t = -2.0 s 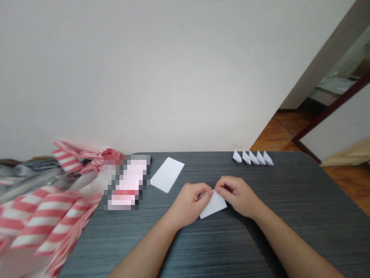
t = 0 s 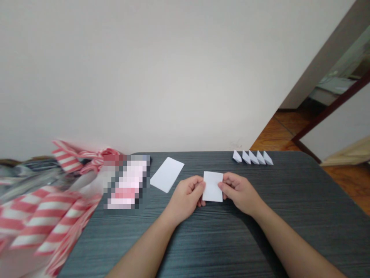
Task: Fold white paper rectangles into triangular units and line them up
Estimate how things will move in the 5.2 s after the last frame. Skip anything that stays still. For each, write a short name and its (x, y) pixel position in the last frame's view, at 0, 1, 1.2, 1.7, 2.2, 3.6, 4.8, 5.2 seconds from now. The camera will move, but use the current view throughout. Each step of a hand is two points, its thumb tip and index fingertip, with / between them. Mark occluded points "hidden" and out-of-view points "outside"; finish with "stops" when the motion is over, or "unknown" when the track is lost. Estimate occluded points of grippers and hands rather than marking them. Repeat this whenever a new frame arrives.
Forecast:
small folded white paper: (213, 187) (212, 189) (212, 188) (212, 186) (214, 185) (216, 193) (218, 195) (219, 194)
left hand: (208, 183)/(208, 192) (205, 180)/(209, 181) (205, 179)/(209, 181) (208, 185)/(209, 180) (209, 183)/(209, 178) (211, 191)/(210, 203) stops
right hand: (219, 185)/(219, 188) (221, 184)/(215, 184) (222, 185)/(214, 185) (221, 183)/(214, 176) (219, 184)/(214, 182) (214, 188)/(211, 192) (214, 186)/(214, 192) (214, 185)/(215, 195)

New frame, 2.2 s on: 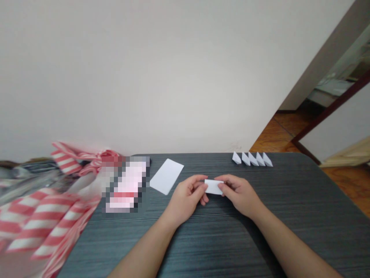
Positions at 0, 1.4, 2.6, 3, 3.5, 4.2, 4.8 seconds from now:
small folded white paper: (214, 187) (215, 194) (218, 197) (218, 195) (216, 193) (216, 191) (214, 196)
left hand: (208, 184)/(209, 179) (211, 192)/(209, 204) (212, 193)/(211, 204) (212, 193)/(211, 204) (211, 191)/(211, 201) (212, 190)/(212, 199) (211, 189)/(212, 196)
right hand: (219, 186)/(214, 183) (213, 189)/(211, 193) (214, 188)/(214, 193) (214, 187)/(215, 196) (216, 187)/(216, 196) (218, 185)/(220, 194) (215, 189)/(216, 196)

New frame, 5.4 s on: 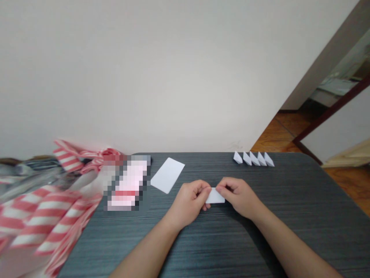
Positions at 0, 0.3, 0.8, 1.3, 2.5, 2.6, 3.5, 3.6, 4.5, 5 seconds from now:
right hand: (218, 188)/(219, 196) (216, 189)/(218, 196) (217, 188)/(219, 197) (216, 189)/(218, 198) (217, 190)/(218, 197) (216, 190)/(217, 197) (219, 186)/(222, 194) (220, 186)/(222, 193) (219, 185)/(219, 192) (216, 202)/(215, 194)

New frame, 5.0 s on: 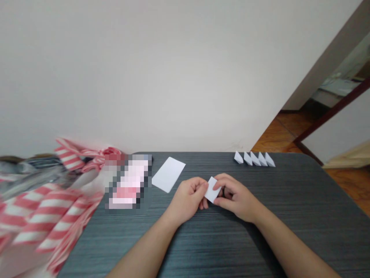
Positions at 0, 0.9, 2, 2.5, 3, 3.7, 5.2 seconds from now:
left hand: (210, 183)/(210, 193) (211, 185)/(211, 196) (214, 189)/(215, 196) (215, 194)/(218, 192) (213, 190)/(214, 198) (213, 189)/(213, 198) (215, 192)/(215, 200)
right hand: (215, 201)/(214, 193) (215, 199)/(214, 197) (217, 190)/(215, 186) (217, 189)/(216, 185) (219, 187)/(217, 185) (218, 188)/(218, 183) (216, 189)/(218, 196)

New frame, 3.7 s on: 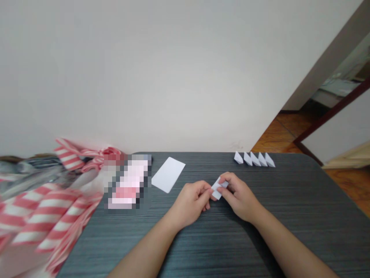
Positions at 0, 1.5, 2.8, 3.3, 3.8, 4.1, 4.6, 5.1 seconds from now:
right hand: (219, 189)/(219, 184) (217, 190)/(219, 197) (219, 190)/(221, 197) (221, 187)/(223, 195) (218, 190)/(220, 198) (216, 192)/(218, 199) (218, 190)/(221, 198) (217, 191)/(219, 195)

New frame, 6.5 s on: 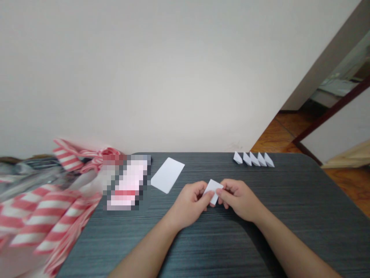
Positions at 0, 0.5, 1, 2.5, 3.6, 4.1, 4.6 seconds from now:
small folded white paper: (213, 192) (215, 189) (217, 187) (215, 192) (214, 188) (218, 182) (211, 191)
left hand: (215, 192)/(214, 201) (214, 191)/(213, 199) (212, 189)/(211, 201) (215, 192)/(209, 202) (213, 189)/(212, 195) (210, 183)/(209, 194) (212, 186)/(212, 190)
right hand: (216, 191)/(221, 200) (218, 190)/(221, 198) (220, 187)/(224, 195) (217, 190)/(223, 198) (216, 193)/(215, 195) (222, 185)/(220, 188) (220, 194)/(214, 192)

